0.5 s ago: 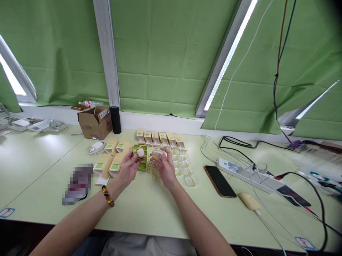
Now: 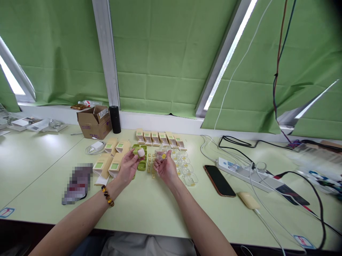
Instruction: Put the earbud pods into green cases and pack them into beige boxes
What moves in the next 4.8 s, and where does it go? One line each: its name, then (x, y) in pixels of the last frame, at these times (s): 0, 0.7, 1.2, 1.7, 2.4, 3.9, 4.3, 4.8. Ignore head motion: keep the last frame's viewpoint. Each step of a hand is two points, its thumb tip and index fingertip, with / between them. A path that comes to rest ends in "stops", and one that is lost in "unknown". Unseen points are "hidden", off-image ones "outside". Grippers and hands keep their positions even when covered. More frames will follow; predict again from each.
green case with white earbud pod: (141, 153) (148, 157) (148, 157) (147, 157) (151, 156) (149, 155) stops
clear plastic case cover: (161, 156) (156, 161) (155, 161) (152, 163) (154, 161) (150, 160) (149, 158) (148, 157)
left hand: (138, 155)/(136, 149) (148, 162)/(146, 151) (148, 161)/(146, 152) (147, 159)/(144, 153) (144, 158)/(144, 152) (149, 163)/(145, 152) stops
right hand: (170, 147)/(159, 154) (157, 150)/(157, 165) (156, 151)/(158, 165) (154, 153)/(152, 162) (157, 152)/(156, 162) (155, 156)/(152, 155) (150, 159)/(152, 152) (149, 162)/(152, 151)

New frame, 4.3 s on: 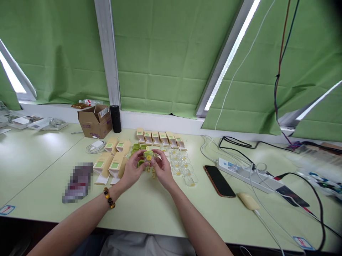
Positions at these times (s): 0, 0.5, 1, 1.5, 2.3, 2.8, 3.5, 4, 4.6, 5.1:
green case with white earbud pod: (149, 154) (148, 154) (147, 155) (150, 154) (156, 154) (152, 153) (147, 155) (153, 175) (150, 180) (150, 182)
clear plastic case cover: (149, 158) (148, 157) (149, 157) (152, 157) (158, 157) (153, 156) (151, 156) (153, 179) (150, 185) (150, 188)
left hand: (149, 161)/(146, 151) (148, 160)/(146, 150) (148, 162)/(142, 153) (148, 162)/(146, 152) (143, 160)/(145, 153) (145, 159)/(144, 151) (146, 161)/(145, 150) (151, 181)/(155, 170) (149, 192)/(150, 179) (132, 147)/(136, 144)
right hand: (151, 159)/(152, 151) (149, 161)/(152, 150) (150, 162)/(151, 151) (158, 157)/(155, 152) (161, 153)/(153, 157) (152, 159)/(157, 150) (161, 157)/(168, 149) (168, 153)/(175, 148) (166, 154)/(172, 148) (166, 154)/(170, 148)

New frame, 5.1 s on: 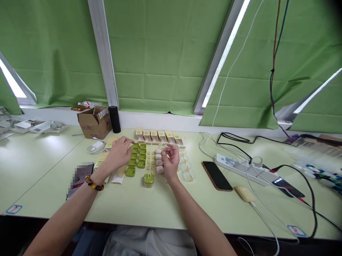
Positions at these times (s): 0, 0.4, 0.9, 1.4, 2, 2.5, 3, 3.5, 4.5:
beige box with green label: (139, 134) (139, 134) (139, 135) (148, 123) (162, 139) (150, 143) (151, 149) (145, 155) (137, 141)
left hand: (131, 147)/(135, 144) (138, 143)/(140, 137) (141, 140)/(139, 137) (140, 144)/(142, 130) (148, 165)/(154, 155) (146, 154)/(144, 144) (147, 158)/(144, 146) (136, 160)/(141, 159) (137, 150)/(139, 145)
right hand: (164, 151)/(168, 146) (163, 151)/(166, 147) (163, 151)/(165, 147) (157, 151)/(161, 144) (161, 149)/(164, 144) (154, 154)/(160, 146) (153, 157)/(157, 146) (153, 159)/(155, 148) (156, 156)/(156, 147)

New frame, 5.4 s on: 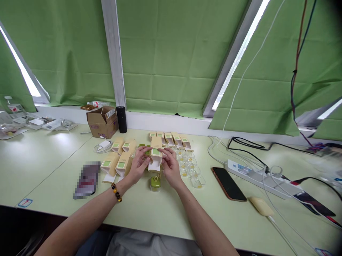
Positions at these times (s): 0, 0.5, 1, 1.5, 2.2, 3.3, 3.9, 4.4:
left hand: (150, 158)/(152, 149) (151, 159)/(152, 149) (153, 160)/(150, 152) (153, 160)/(151, 152) (155, 164)/(152, 149) (151, 158)/(151, 149) stops

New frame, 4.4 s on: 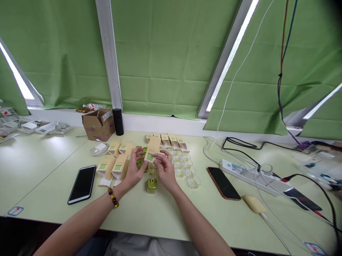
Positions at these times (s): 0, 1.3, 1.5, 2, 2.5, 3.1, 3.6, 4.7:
green case with white earbud pod: (152, 184) (154, 184) (159, 183) (158, 183) (159, 182) (155, 166) (156, 172) (150, 179)
clear plastic case cover: (152, 190) (154, 190) (159, 189) (158, 189) (159, 188) (148, 169) (151, 174) hidden
beige box with green label: (153, 150) (143, 161) (144, 173) (144, 178) (144, 179) (150, 182) stops
left hand: (148, 160)/(142, 148) (140, 166)/(145, 154) (140, 174)/(147, 163) (138, 169)/(145, 158) (141, 175)/(146, 174) (151, 173)/(154, 170) (140, 177)/(152, 164) (141, 177)/(152, 163)
right hand: (155, 160)/(153, 156) (156, 193)/(153, 181) (161, 190)/(157, 179) (160, 190)/(157, 179) (160, 189)/(158, 178) (154, 173)/(153, 161) (157, 178)/(157, 170) (153, 176)/(151, 178)

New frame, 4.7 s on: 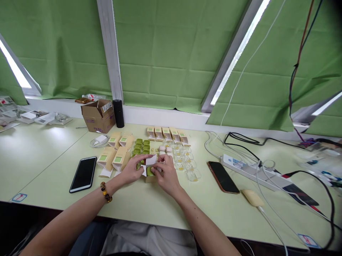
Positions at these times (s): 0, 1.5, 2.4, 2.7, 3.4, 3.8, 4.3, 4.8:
beige box with green label: (151, 174) (152, 172) (152, 173) (151, 174) (151, 173) (150, 173) (152, 173) (162, 160)
left hand: (141, 169)/(152, 156) (147, 166)/(146, 158) (145, 168)/(148, 167) (146, 171)/(149, 170) (145, 173)/(146, 175) (144, 175)/(146, 178) (140, 164)/(144, 164) (148, 167)/(150, 152)
right hand: (154, 168)/(152, 170) (158, 167)/(156, 172) (158, 170)/(157, 170) (158, 171)/(156, 172) (157, 174)/(155, 177) (157, 176)/(155, 180) (155, 178)/(152, 164) (171, 156)/(166, 151)

